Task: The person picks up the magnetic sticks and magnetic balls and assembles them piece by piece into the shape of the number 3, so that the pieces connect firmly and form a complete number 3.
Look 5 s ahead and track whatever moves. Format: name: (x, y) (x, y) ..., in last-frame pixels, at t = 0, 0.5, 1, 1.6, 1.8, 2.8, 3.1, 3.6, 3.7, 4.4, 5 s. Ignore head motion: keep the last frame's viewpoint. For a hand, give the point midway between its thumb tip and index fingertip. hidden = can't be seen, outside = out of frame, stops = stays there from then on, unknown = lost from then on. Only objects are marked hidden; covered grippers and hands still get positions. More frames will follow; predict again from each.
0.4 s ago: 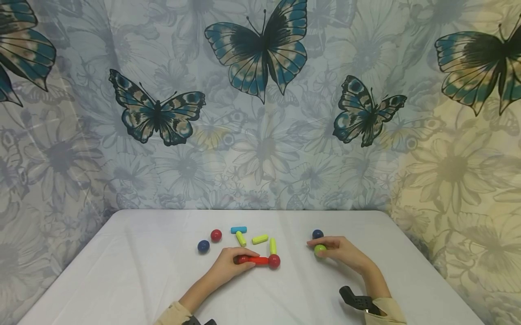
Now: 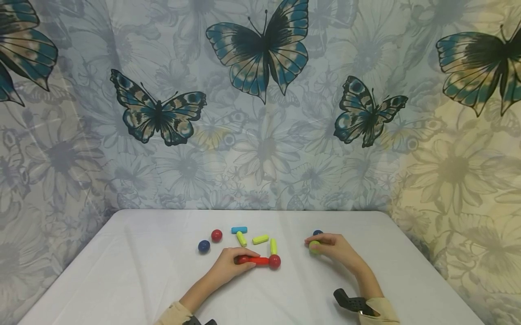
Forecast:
green magnetic ball: (315, 247) (306, 245) (301, 242) (299, 239) (294, 236) (278, 233) stops
right hand: (316, 245) (308, 241) (303, 238) (301, 233) (296, 231) (282, 228) stops

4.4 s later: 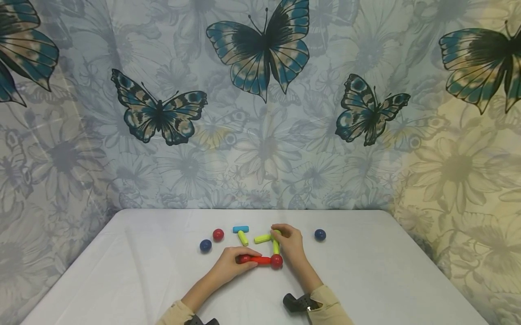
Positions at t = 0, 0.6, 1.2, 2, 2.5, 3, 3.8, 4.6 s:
right hand: (279, 230) (281, 228) (276, 226) (271, 232) (269, 235) (264, 239) stops

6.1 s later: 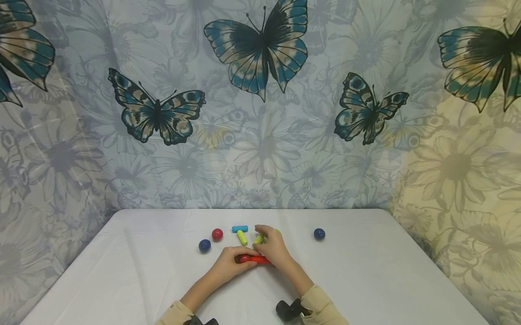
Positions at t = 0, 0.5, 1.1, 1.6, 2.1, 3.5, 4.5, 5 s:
lime green magnetic stick: (260, 238) (261, 232) (270, 224) (274, 223) stops
right hand: (261, 237) (264, 231) (275, 220) (280, 219) (283, 218) stops

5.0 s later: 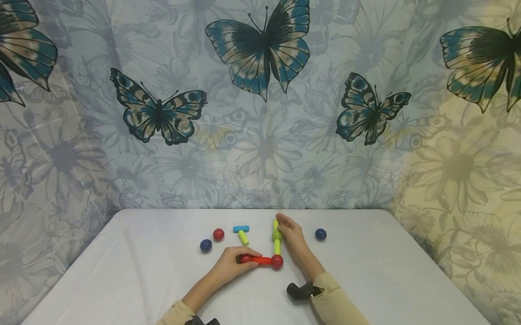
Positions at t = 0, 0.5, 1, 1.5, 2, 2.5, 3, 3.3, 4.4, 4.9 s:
right hand: (285, 222) (286, 227) (285, 227) (305, 216) (328, 217) (333, 225) (328, 227) (327, 228) (324, 231) (322, 230)

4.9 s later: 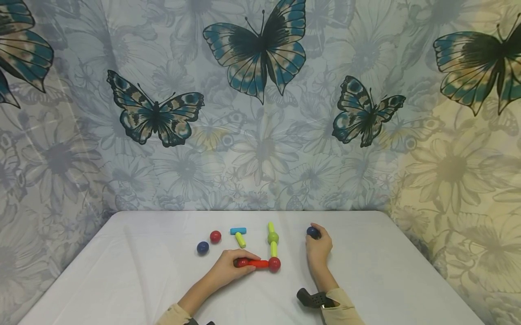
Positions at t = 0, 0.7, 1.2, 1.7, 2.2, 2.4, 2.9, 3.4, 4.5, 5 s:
dark blue magnetic ball: (313, 232) (310, 230) (303, 226) (292, 224) (285, 219) (282, 218) (277, 216) (274, 216) stops
right hand: (318, 232) (316, 230) (310, 226) (300, 223) (292, 218) (289, 217) (284, 216) (280, 215) (276, 216) (276, 219)

